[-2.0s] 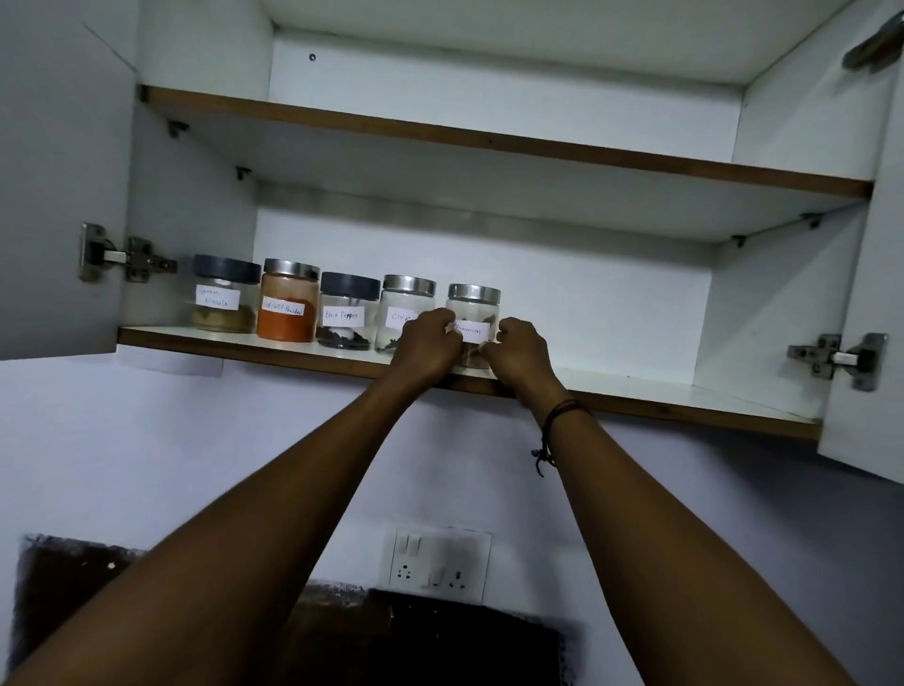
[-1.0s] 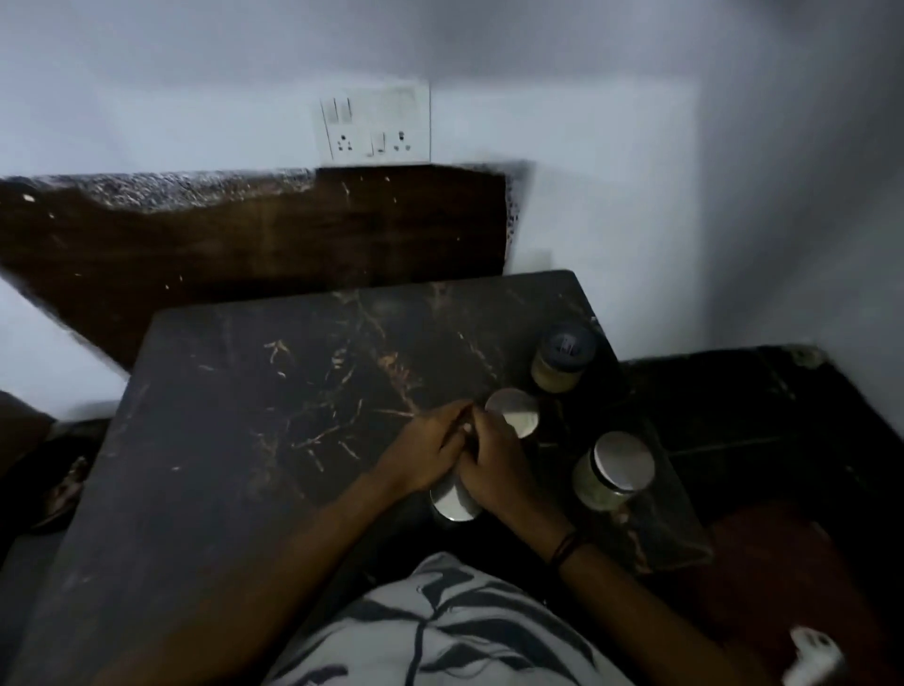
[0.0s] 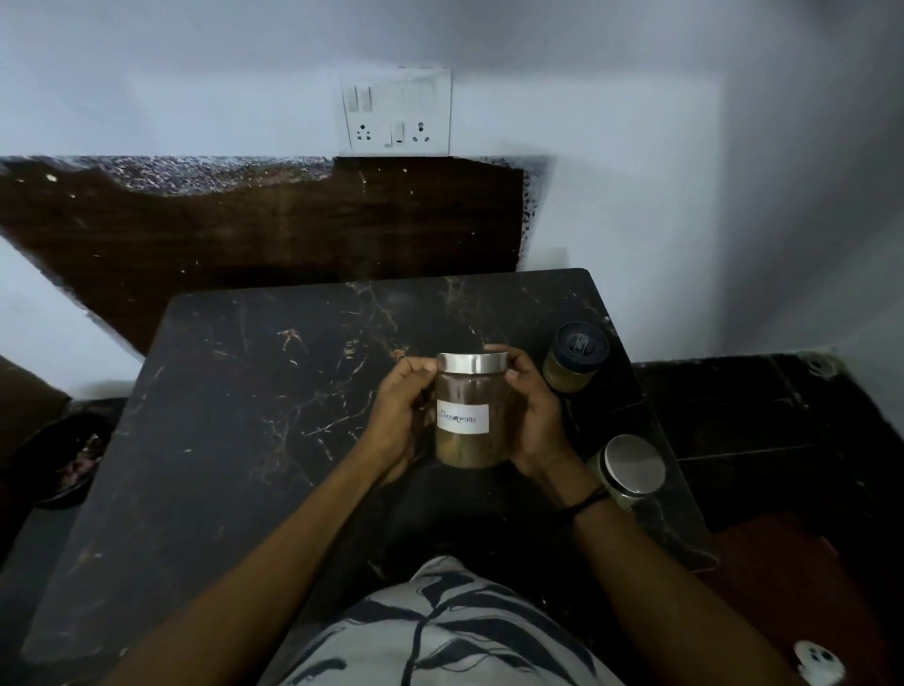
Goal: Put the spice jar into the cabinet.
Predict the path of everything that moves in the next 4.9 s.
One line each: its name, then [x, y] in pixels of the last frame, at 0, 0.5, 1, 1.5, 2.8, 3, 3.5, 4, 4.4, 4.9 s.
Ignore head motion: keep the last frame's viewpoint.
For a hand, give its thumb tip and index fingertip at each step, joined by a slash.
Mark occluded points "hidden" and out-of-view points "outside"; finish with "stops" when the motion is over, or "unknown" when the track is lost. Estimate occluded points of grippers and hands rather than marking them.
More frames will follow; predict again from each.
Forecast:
steel-lidded cinnamon jar: [472, 410] [450, 310] outside outside outside outside stops
steel-lidded black pepper jar: [518, 415] [518, 415] [518, 415] [518, 415] [518, 415] [518, 415] [518, 415] [518, 415] [515, 407] [501, 364]
left hand: [433, 368]/[445, 376] [411, 269]/[423, 275] outside outside outside outside [509, 204]/[520, 211] [500, 386]/[503, 402] [501, 380]/[512, 405] [478, 329]/[496, 344]
right hand: [502, 373]/[485, 355] [487, 276]/[474, 279] outside outside outside outside [512, 215]/[502, 211] [495, 410]/[508, 379] [490, 428]/[518, 371] [526, 348]/[518, 325]

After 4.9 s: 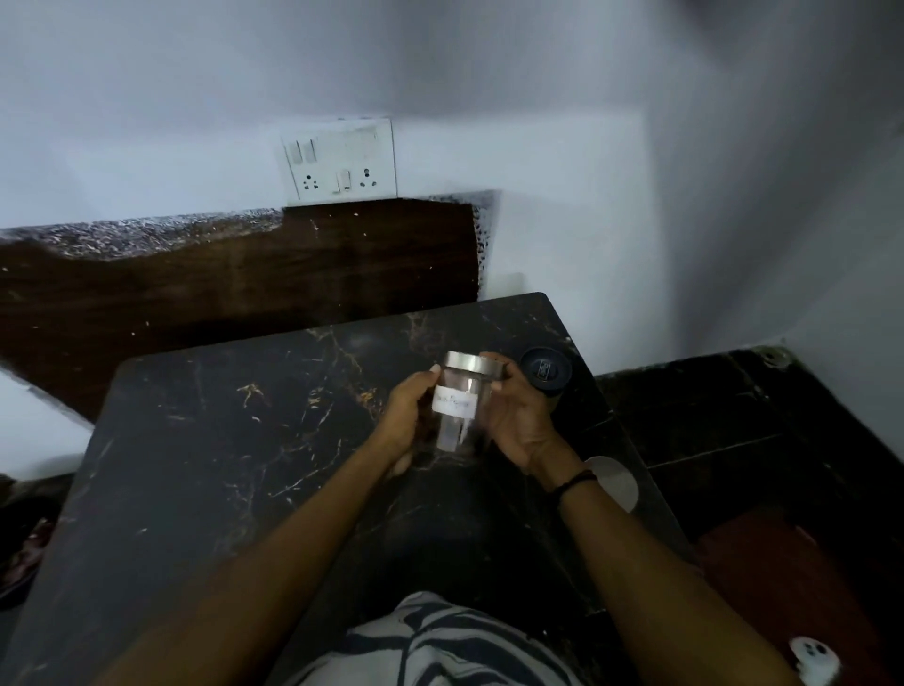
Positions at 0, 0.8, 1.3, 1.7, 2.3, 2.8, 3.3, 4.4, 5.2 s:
steel-lidded black pepper jar: [462, 403] outside outside outside outside outside stops
steel-lidded jar of green fennel seeds: [607, 488] [607, 488] [607, 488] [607, 488] [607, 488] [607, 488] [607, 488] [601, 466] [541, 433]
left hand: [437, 369]/[457, 381] outside outside outside outside outside [572, 158]/[597, 145] [561, 417]/[565, 436] [540, 398]/[543, 413]
right hand: [485, 384]/[476, 360] outside outside outside outside outside [571, 186]/[567, 143] [597, 465]/[632, 411] [574, 404]/[534, 398]

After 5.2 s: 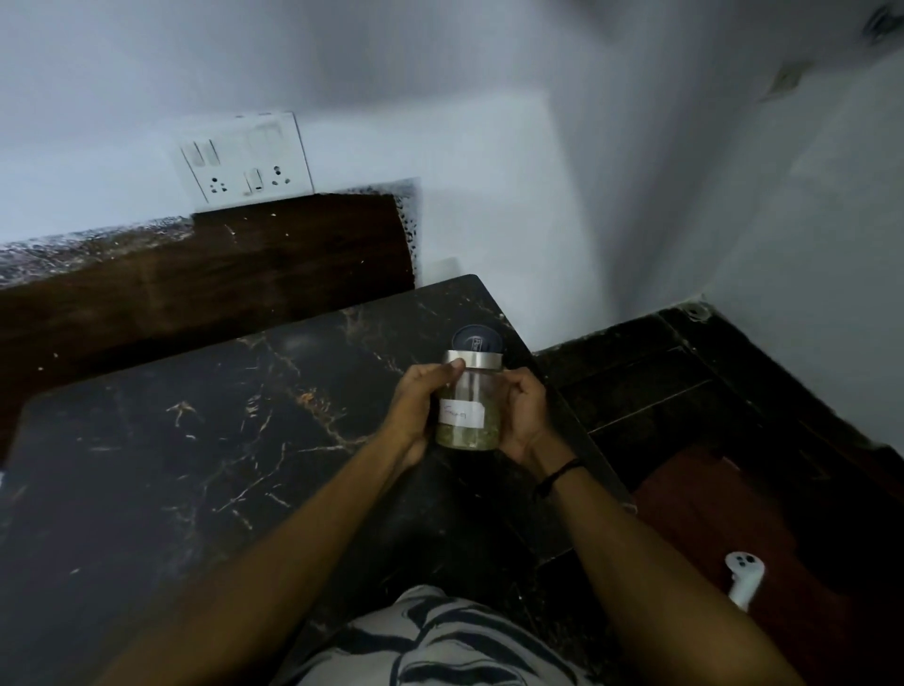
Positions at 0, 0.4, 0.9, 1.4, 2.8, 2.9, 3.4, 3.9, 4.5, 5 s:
steel-lidded jar of green fennel seeds: [469, 402] [454, 326] outside outside outside stops
dark-lidded coriander powder jar: [477, 344] [477, 344] [477, 344] [477, 344] [477, 344] [477, 344] [477, 344] [478, 348] [462, 305] [442, 264]
left hand: [464, 370]/[468, 382] [443, 288]/[447, 304] outside outside outside outside [476, 267]/[482, 273] [473, 346]/[461, 326] [429, 278]/[442, 301] [407, 232]/[423, 256]
right hand: [501, 372]/[466, 372] [490, 294]/[447, 297] outside outside outside outside [480, 280]/[474, 268] [452, 375]/[485, 336] [480, 289]/[478, 280] [469, 242]/[461, 239]

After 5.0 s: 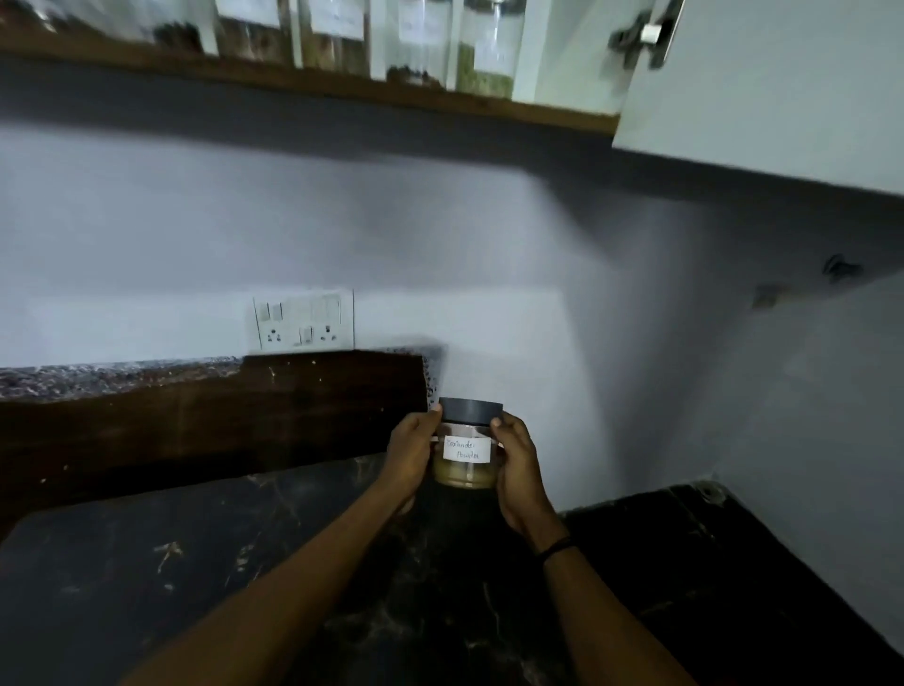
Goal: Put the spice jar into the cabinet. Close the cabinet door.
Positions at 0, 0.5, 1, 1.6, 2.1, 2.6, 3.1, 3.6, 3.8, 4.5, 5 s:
dark-lidded coriander powder jar: [468, 444] [519, 196] [581, 12] [577, 26] [572, 12] outside outside outside outside hidden hidden
wood-grain cabinet door with white inside: [777, 88] [777, 88] [777, 88] [777, 88] [777, 88] [777, 88] outside outside outside outside outside
left hand: [438, 408]/[448, 428] [479, 194]/[488, 189] [539, 15]/[533, 11] [576, 71]/[569, 48] [598, 33]/[596, 40] outside unknown
right hand: [492, 423]/[485, 417] [558, 187]/[555, 191] [594, 73]/[616, 11] [589, 68]/[588, 55] [582, 72]/[587, 44] outside unknown

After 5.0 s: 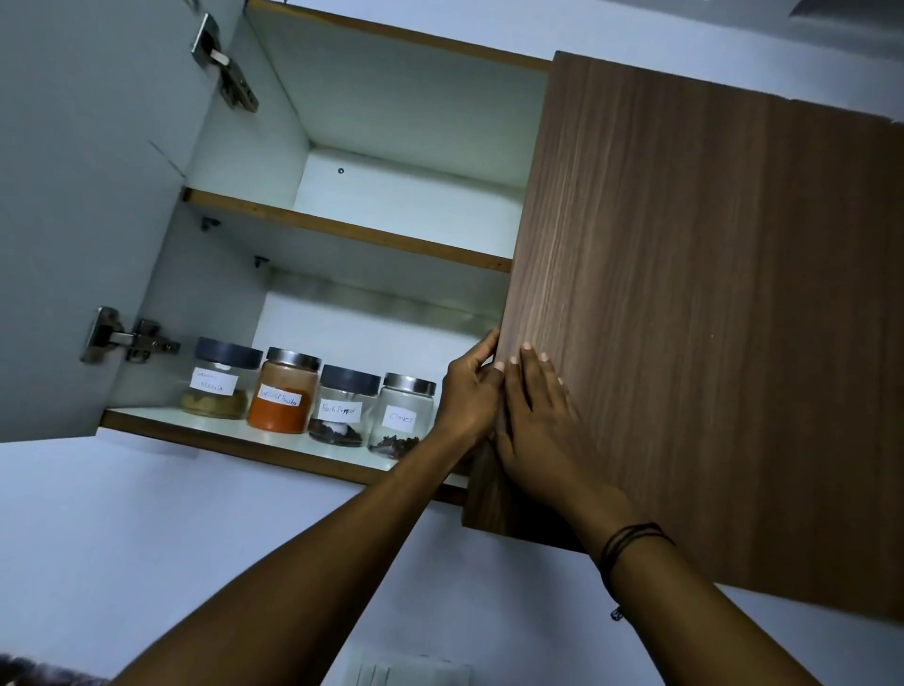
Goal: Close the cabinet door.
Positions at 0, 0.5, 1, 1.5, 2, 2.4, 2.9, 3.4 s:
wood-grain cabinet door with white inside: [657, 325] [656, 306] stops
wood-grain cabinet door with white inside: [82, 212] [82, 212] [82, 212] outside outside [288, 209] [323, 241] [324, 256]
left hand: [501, 362]/[498, 328] [354, 322]/[376, 294] outside unknown
right hand: [493, 413]/[516, 352] [357, 383]/[364, 307] outside unknown

